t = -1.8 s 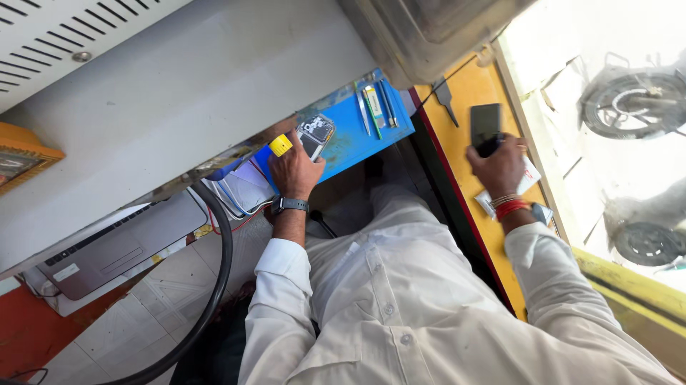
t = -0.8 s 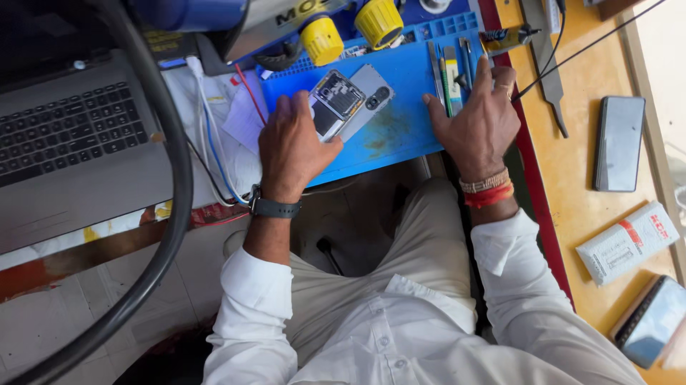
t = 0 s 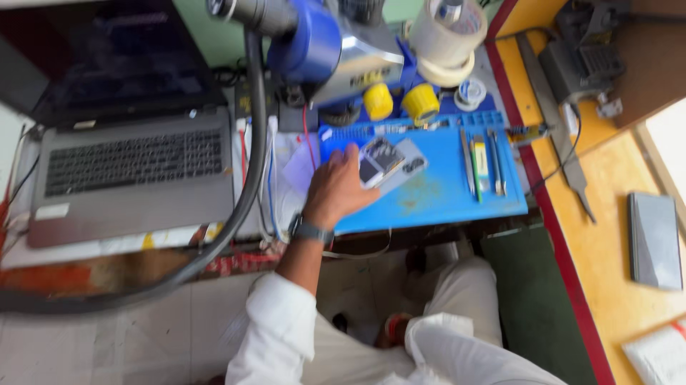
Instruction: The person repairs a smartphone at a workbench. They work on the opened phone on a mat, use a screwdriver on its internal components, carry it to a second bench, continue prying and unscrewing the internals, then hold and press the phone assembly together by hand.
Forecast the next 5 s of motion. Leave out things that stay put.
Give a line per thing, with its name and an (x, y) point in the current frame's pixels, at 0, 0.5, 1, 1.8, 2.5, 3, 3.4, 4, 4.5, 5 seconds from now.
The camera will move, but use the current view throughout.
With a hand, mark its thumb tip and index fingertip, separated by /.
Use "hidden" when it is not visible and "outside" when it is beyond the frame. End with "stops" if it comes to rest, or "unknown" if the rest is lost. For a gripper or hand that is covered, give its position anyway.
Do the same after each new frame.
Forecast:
opened smartphone with exposed internals: (372, 168) (368, 181) (372, 165) (379, 179) (358, 179) (365, 174) (377, 154) (387, 158) (384, 165) (379, 162)
silver-blue phone back cover: (400, 167) (400, 167) (400, 167) (400, 167) (409, 169) (445, 161) stops
small dark precision screwdriver: hidden hidden hidden (477, 158) (401, 198) (443, 188) (413, 208) (409, 205) (414, 202) (464, 190)
left hand: (378, 186)/(352, 154) (375, 196)/(354, 163) (379, 183)/(356, 156) (388, 200)/(364, 169) (368, 201)/(341, 163) (373, 191)/(349, 160) (366, 159)/(366, 146) (385, 172)/(390, 159) (383, 176)/(388, 164) (373, 176)/(378, 162)
right hand: (367, 359)/(366, 353) (362, 324)/(365, 321) (363, 316)/(371, 302) (465, 166)/(488, 152) (394, 204)/(410, 165) (437, 186)/(449, 163) (414, 206)/(417, 192) (410, 206)/(415, 190) (417, 203)/(418, 187) (461, 192)/(459, 179)

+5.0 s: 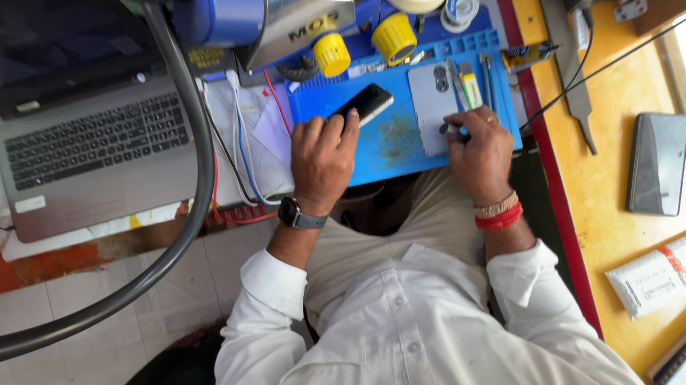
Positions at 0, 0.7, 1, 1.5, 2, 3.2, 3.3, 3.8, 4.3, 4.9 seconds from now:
opened smartphone with exposed internals: (355, 112) (321, 146) (332, 151) (341, 153) (342, 149) (350, 142) stops
small dark precision screwdriver: (454, 130) (412, 103) (408, 117) (397, 90) (376, 125) (433, 88) (418, 81) (384, 96) (381, 95) (370, 93)
left hand: (350, 129)/(354, 113) (326, 144)/(322, 136) (336, 148)/(329, 137) (338, 152)/(330, 138) (373, 170)/(335, 138) (364, 169)/(345, 122) (364, 171)/(346, 124) (374, 170)/(359, 130) (382, 174)/(359, 125) (382, 170)/(360, 122)
right hand: (451, 132)/(448, 118) (411, 111)/(410, 105) (407, 120)/(405, 115) (396, 95)/(400, 90) (375, 125)/(372, 120) (421, 97)/(429, 87) (414, 100)/(416, 88) (382, 103)/(388, 65) (377, 103)/(381, 65) (370, 98)/(363, 67)

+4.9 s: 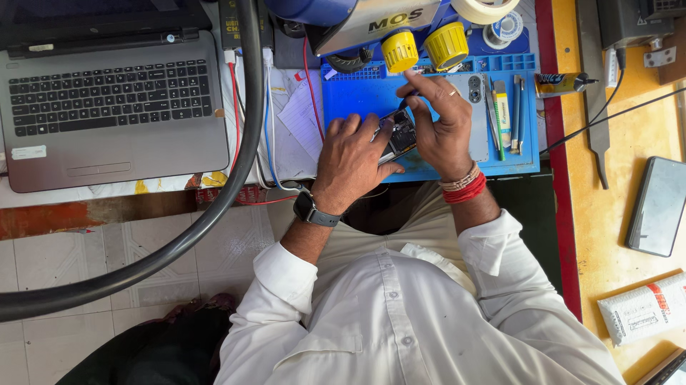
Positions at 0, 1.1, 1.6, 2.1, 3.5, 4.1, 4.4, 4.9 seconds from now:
opened smartphone with exposed internals: (384, 141) (365, 146) (365, 146) (382, 146) (377, 146) (361, 149) stops
small dark precision screwdriver: (408, 96) (480, 94) (502, 95) (468, 130) (421, 126) (398, 158) (414, 154) (446, 147)
left hand: (401, 174)/(389, 123) (417, 130)/(413, 127) (442, 106)/(445, 107) (370, 178)/(358, 127) (363, 134)/(349, 133) (363, 159)/(362, 154) (365, 181)/(359, 175) (381, 175)/(382, 153)
right hand: (406, 101)/(409, 70) (471, 96)/(506, 65) (492, 98)/(532, 69) (468, 139)/(469, 126) (428, 125)/(424, 119) (374, 172)/(390, 127) (392, 168)/(404, 111) (436, 149)/(455, 128)

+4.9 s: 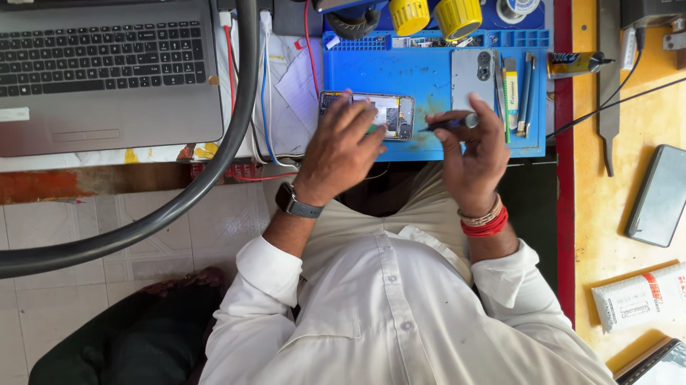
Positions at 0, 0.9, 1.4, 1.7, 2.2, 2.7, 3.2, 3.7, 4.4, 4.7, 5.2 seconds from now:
small dark precision screwdriver: (451, 124) (418, 128) (402, 127) (406, 131) (402, 127) (405, 126) (420, 120) (426, 113) (420, 111) stops
left hand: (381, 152)/(384, 128) (384, 167)/(383, 145) (393, 181)/(394, 144) (392, 179)/(395, 143) (389, 177)/(393, 140) (390, 173)/(393, 141) (394, 169)/(390, 143) (388, 136)/(389, 128) (397, 142)/(393, 119) (392, 143)/(392, 121) (391, 145)/(389, 136)
right hand: (441, 125)/(462, 103) (406, 133)/(420, 112) (409, 127)/(406, 108) (407, 127)/(413, 107) (401, 135)/(406, 109) (400, 138)/(408, 107) (419, 122)/(428, 95) (427, 114)/(438, 86) (414, 114)/(427, 90) (413, 114)/(423, 93) (414, 116)/(418, 92)

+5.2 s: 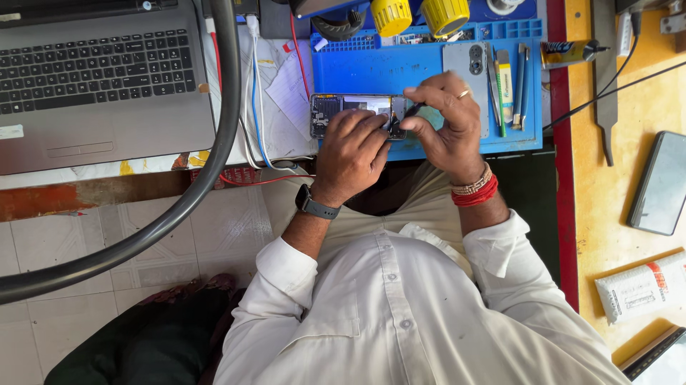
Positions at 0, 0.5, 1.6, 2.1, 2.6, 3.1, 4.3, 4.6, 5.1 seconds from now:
small dark precision screwdriver: (411, 111) (410, 111) (412, 113) (414, 107) (426, 103) (457, 87) (418, 101) (410, 97) (412, 97)
left hand: (387, 144)/(384, 135) (391, 138)/(390, 132) (425, 68)/(435, 52) (383, 133)/(375, 118) (389, 143)/(384, 120) (418, 99)/(418, 100) (394, 146)/(389, 125) (397, 147)/(393, 118) (396, 147)/(392, 119)
right hand: (409, 114)/(411, 90) (405, 114)/(406, 88) (414, 118)/(410, 92) (410, 113)/(411, 82) (425, 107)/(435, 71) (449, 91)/(482, 59) (405, 104)/(419, 75) (410, 100)/(406, 72) (407, 102)/(405, 74)

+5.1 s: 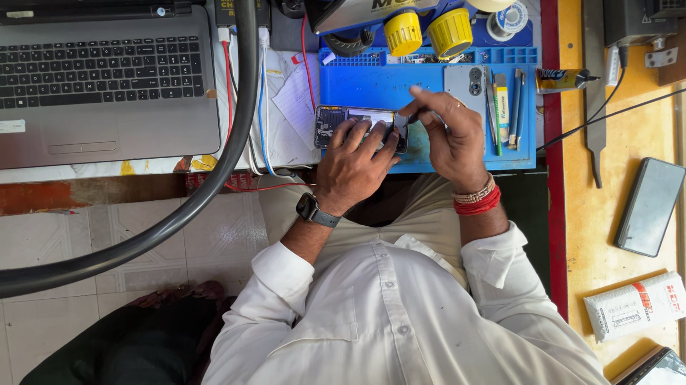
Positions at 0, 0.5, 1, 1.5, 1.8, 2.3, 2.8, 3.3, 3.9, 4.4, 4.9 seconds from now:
small dark precision screwdriver: (416, 113) (417, 114) (419, 109) (421, 110) (430, 106) (417, 111) (416, 110) (409, 111) stops
right hand: (411, 118)/(411, 91) (414, 118)/(416, 88) (415, 117)/(419, 85) (417, 119)/(427, 82) (422, 114)/(447, 75) (413, 118)/(426, 82) (411, 116)/(423, 82) (408, 116)/(407, 87) (405, 114)/(408, 82) (406, 115)/(404, 86) (407, 117)/(401, 82)

